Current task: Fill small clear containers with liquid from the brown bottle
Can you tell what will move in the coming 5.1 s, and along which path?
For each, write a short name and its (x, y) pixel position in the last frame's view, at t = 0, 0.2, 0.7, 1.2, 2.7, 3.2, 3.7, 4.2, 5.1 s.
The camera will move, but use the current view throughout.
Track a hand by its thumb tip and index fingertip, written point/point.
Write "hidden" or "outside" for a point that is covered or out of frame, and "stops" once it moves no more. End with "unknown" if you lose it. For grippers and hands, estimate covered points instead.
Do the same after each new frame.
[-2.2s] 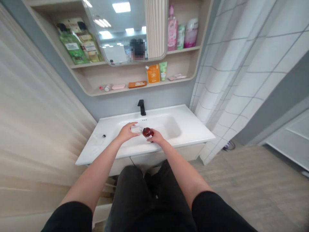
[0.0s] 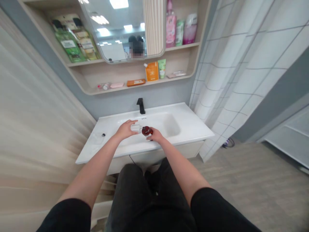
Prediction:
small clear container: (136, 128) (136, 129) (136, 128) (136, 128) (137, 125) (138, 124) (139, 124) (141, 123) (143, 124)
left hand: (138, 133)/(138, 121) (138, 133)/(138, 121) (138, 132)/(138, 121) (138, 132)/(139, 121) (138, 131)/(140, 119) (138, 130)/(142, 119) (138, 128)/(143, 119) (138, 126)/(144, 118) (139, 125)/(147, 119)

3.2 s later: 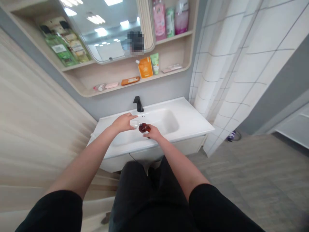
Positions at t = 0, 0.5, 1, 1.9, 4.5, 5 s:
brown bottle with white label: (144, 128) (144, 128) (144, 128) (145, 128) (179, 118) (190, 117)
small clear container: (135, 123) (136, 122) (137, 122) (139, 122) (127, 132) (128, 132)
left hand: (135, 129)/(138, 117) (134, 127)/(139, 117) (134, 125)/(141, 116) (135, 124)/(143, 117) (131, 135)/(125, 133) (131, 135)/(125, 133)
right hand: (143, 136)/(144, 128) (143, 136)/(144, 128) (142, 136)/(144, 128) (142, 136)/(144, 127) (173, 121)/(179, 114) (185, 118)/(191, 114)

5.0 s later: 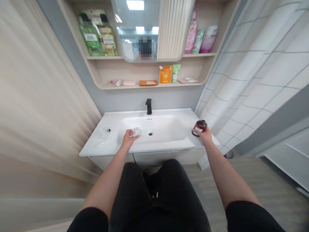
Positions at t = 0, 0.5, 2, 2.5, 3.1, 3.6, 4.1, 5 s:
small clear container: (136, 132) (138, 133) (147, 136) stops
white pump cap with tube: (100, 143) (100, 143) (102, 143) (131, 129) (141, 132) stops
left hand: (139, 136)/(133, 132) (141, 136)/(138, 130) (105, 144)/(102, 142) (133, 130)/(132, 127) (144, 134)/(144, 130) (143, 134)/(142, 127) stops
right hand: (194, 128)/(199, 125) (163, 139)/(163, 133) (145, 140)/(148, 133) (145, 140)/(147, 133) (145, 141)/(147, 133) (144, 140)/(147, 133) (144, 140)/(147, 132) (144, 139)/(146, 130)

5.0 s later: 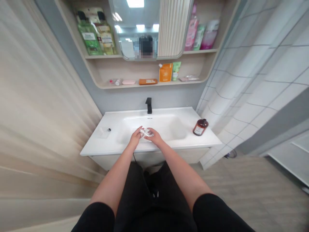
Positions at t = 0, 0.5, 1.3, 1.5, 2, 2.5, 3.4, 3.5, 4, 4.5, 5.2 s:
small clear container: (147, 134) (147, 134) (147, 134) (147, 134) (146, 133) (141, 133) (98, 137) (98, 140) stops
white pump cap with tube: (143, 131) (144, 132) (143, 132) (143, 132) (141, 131) (137, 131) (93, 140) hidden hidden hidden hidden
left hand: (143, 132)/(142, 127) (143, 132)/(143, 127) (143, 132)/(143, 128) (143, 132)/(143, 128) (144, 132)/(141, 127) (142, 136)/(138, 130) (103, 140)/(91, 137) (103, 140)/(87, 137) (139, 137)/(138, 136) (139, 138)/(137, 141) (130, 129)/(130, 127)
right hand: (144, 138)/(146, 129) (144, 138)/(146, 129) (144, 138)/(146, 129) (144, 138)/(146, 129) (144, 138)/(146, 129) (146, 134)/(145, 130) (145, 136)/(144, 134) (145, 136)/(144, 135) (145, 139)/(144, 136) (194, 133)/(200, 134) (192, 128)/(201, 127)

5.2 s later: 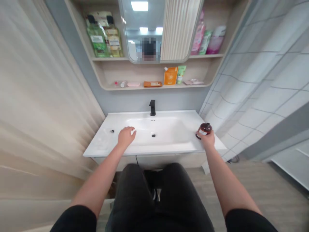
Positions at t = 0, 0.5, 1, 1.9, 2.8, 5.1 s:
brown bottle with white label: (204, 131) (202, 131) (202, 131) (165, 151) (161, 157) (111, 124)
small black bottle cap: (113, 131) hidden hidden (166, 147) (162, 155) (108, 117)
right hand: (196, 132)/(205, 131) (196, 132)/(204, 130) (196, 132)/(204, 131) (160, 162)/(164, 147) (156, 171)/(160, 152) (167, 138)/(168, 135)

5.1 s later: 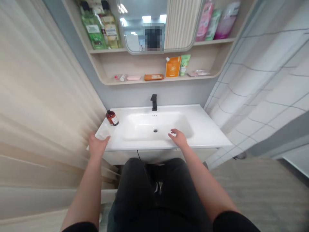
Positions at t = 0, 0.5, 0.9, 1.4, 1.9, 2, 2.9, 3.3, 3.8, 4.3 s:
small clear container: (102, 134) (137, 138) (155, 133) (155, 133) (155, 134) stops
white pump cap with tube: hidden (134, 134) (154, 130) (154, 130) (154, 130) (154, 130) (153, 130) (153, 128) (152, 124) (147, 125)
left hand: (108, 136)/(95, 132) (141, 139)/(137, 133) (158, 135)/(157, 130) (157, 136)/(153, 129) (157, 137)/(153, 128) (157, 137)/(153, 128) (156, 132)/(153, 127) (156, 129)/(153, 128) (153, 126)/(151, 127) (150, 126)/(149, 127)
right hand: (169, 134)/(170, 131) (166, 137)/(166, 132) (153, 138)/(154, 128) stops

